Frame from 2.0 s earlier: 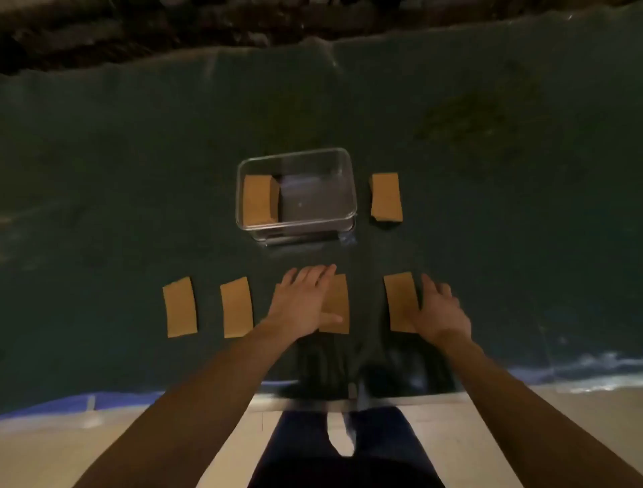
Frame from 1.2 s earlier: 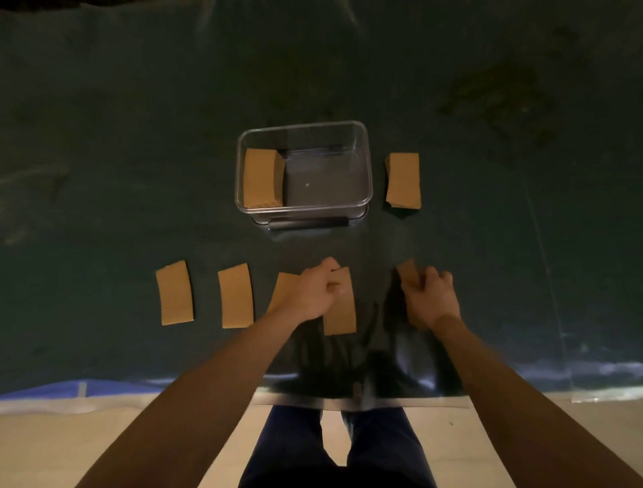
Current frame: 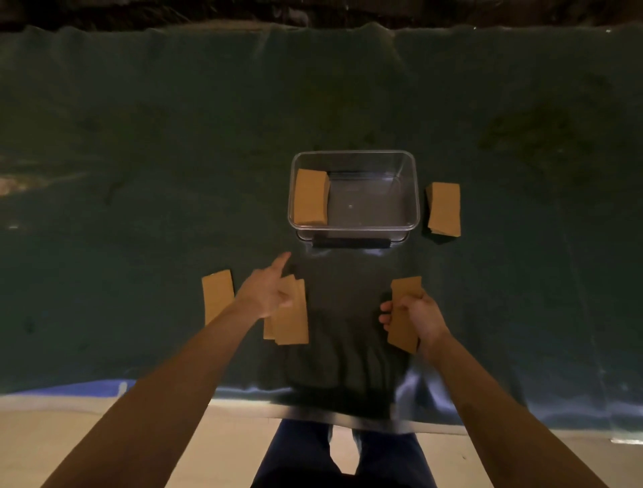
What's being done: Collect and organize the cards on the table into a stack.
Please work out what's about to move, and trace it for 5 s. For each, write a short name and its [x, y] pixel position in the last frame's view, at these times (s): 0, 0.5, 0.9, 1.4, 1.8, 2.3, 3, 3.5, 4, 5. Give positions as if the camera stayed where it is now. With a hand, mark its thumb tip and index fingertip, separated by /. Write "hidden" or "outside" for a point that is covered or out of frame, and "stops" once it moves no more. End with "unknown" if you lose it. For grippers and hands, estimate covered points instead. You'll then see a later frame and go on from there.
brown cardboard card stack: [405, 314] [389, 313] [333, 315] [326, 314] [317, 312] [305, 317] [302, 309] [321, 307] [325, 308] [322, 302]
brown cardboard card: [218, 296] [218, 296] [218, 296] [218, 296] [218, 296] [218, 296] [218, 296] [218, 296] [221, 300] [325, 299]
brown cardboard card: [290, 312] [275, 310] [323, 302] hidden hidden hidden hidden hidden hidden hidden
left hand: [287, 302]/[285, 256] [274, 295]/[270, 277] [319, 300]/[322, 281] [327, 303]/[339, 266] [323, 354]/[341, 255] [315, 360]/[335, 260] [310, 354]/[325, 257] [226, 317]/[207, 272] [222, 315]/[207, 276] [318, 281]/[307, 257]
right hand: [399, 306]/[394, 294] [378, 302]/[377, 292] [314, 291]/[304, 300] [316, 300]/[301, 303] [310, 279]/[294, 276] [320, 248]/[289, 272] [320, 250]/[289, 270] [349, 256]/[301, 290] [354, 258]/[305, 292] [345, 250]/[301, 279]

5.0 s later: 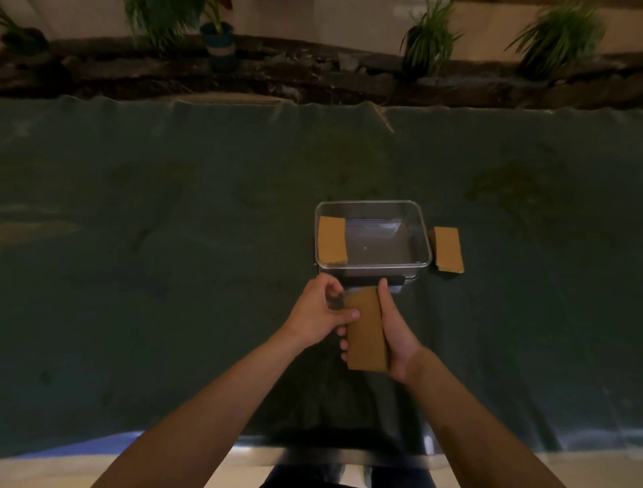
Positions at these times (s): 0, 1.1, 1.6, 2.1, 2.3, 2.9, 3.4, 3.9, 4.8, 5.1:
brown cardboard card stack: [367, 329] [534, 286] [510, 252] [490, 237] [477, 235] [456, 241] [452, 248] [450, 251] [477, 269] [470, 273]
left hand: [358, 312]/[345, 290] [535, 319]/[579, 239] [507, 286]/[539, 214] [508, 252]/[482, 192] [473, 228]/[449, 221] [445, 238]/[442, 239] [443, 252]/[436, 248] [443, 249]/[437, 252] [475, 272]/[466, 270] [470, 282]/[461, 273]
right hand: [382, 282]/[339, 312] [541, 227]/[492, 253] [520, 237]/[504, 246] [497, 237]/[493, 237] [489, 234]/[488, 234] [467, 239]/[462, 240] [463, 251]/[458, 251] [456, 249]/[459, 245] [485, 278]/[481, 267] [472, 290]/[472, 269]

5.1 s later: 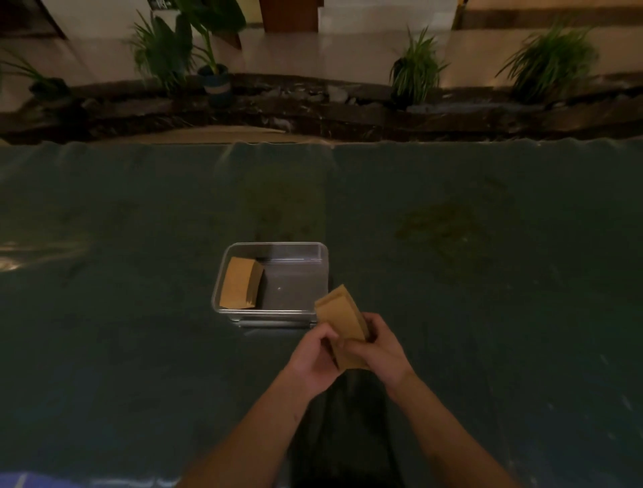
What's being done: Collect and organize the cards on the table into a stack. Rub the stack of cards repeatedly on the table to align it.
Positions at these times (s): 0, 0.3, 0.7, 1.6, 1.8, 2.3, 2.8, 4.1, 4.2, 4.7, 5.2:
brown cardboard card stack: [344, 326] [243, 358] [187, 411] [211, 419] [216, 420] [210, 418] [211, 419] [230, 421] [230, 421] [229, 421] [224, 421]
left hand: [336, 338]/[344, 324] [235, 375]/[236, 343] [177, 431]/[183, 393] [206, 447]/[198, 392] [206, 448]/[201, 394] [140, 410]/[129, 378] [149, 400]/[169, 392] [214, 436]/[215, 402] stops
right hand: [337, 346]/[346, 322] [241, 386]/[254, 353] [193, 437]/[197, 397] [216, 430]/[223, 401] [216, 429]/[223, 401] [214, 432]/[224, 399] [213, 433]/[225, 402] [236, 436]/[263, 378] [258, 435]/[296, 394] [237, 441]/[261, 400] [221, 443]/[251, 393]

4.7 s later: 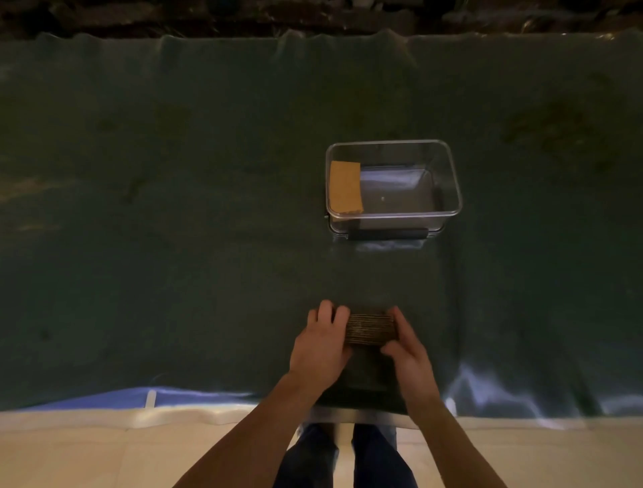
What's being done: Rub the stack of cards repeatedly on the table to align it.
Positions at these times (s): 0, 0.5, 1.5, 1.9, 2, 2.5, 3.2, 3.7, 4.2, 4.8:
brown cardboard card stack: [368, 328] [368, 327] [367, 330] [365, 328] [354, 330] [351, 309] [352, 310] [351, 307] [339, 303] [335, 303]
left hand: [349, 344]/[346, 312] [349, 341]/[345, 313] [347, 344]/[346, 313] [344, 342]/[345, 312] [344, 339]/[345, 310] [341, 325]/[347, 296] [344, 324]/[355, 289] [356, 324]/[342, 273] [324, 301]/[295, 262] [300, 284]/[307, 280]
right hand: [386, 345]/[400, 306] [376, 346]/[406, 296] [396, 352]/[422, 310] [372, 357]/[378, 298] [358, 353]/[351, 301] [345, 328]/[353, 308] [337, 312]/[341, 294] [330, 315]/[338, 290] [324, 319]/[334, 292] [323, 319]/[337, 293]

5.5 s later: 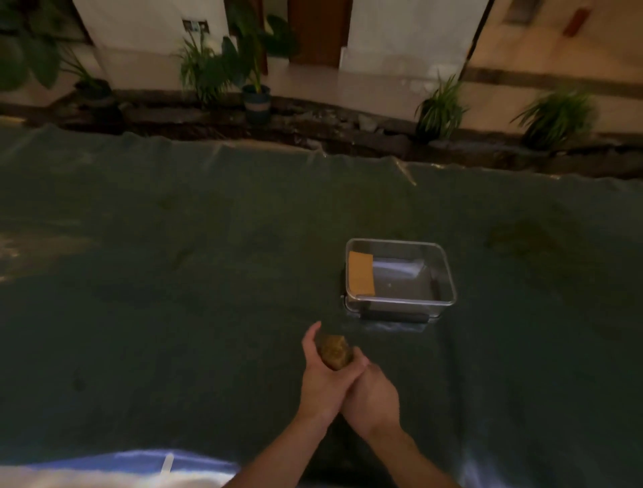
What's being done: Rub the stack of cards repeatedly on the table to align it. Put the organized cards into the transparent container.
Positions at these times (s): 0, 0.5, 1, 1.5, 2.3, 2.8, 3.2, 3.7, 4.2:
brown cardboard card stack: [336, 353] [376, 333] [455, 267] [491, 270] [427, 255] [426, 256] [421, 269] [428, 283] [426, 286]
left hand: [368, 360]/[334, 324] [397, 296]/[385, 286] [486, 231]/[463, 239] [513, 245]/[495, 237] [451, 224]/[425, 223] [428, 246]/[417, 249] [419, 262]/[410, 258] [426, 277]/[415, 276] [419, 282]/[423, 285]
right hand: [333, 372]/[343, 352] [369, 339]/[372, 313] [447, 277]/[436, 236] [479, 278]/[463, 236] [422, 251]/[427, 243] [426, 246]/[424, 248] [446, 269]/[445, 268] [445, 273]/[445, 271] [445, 274]/[446, 271]

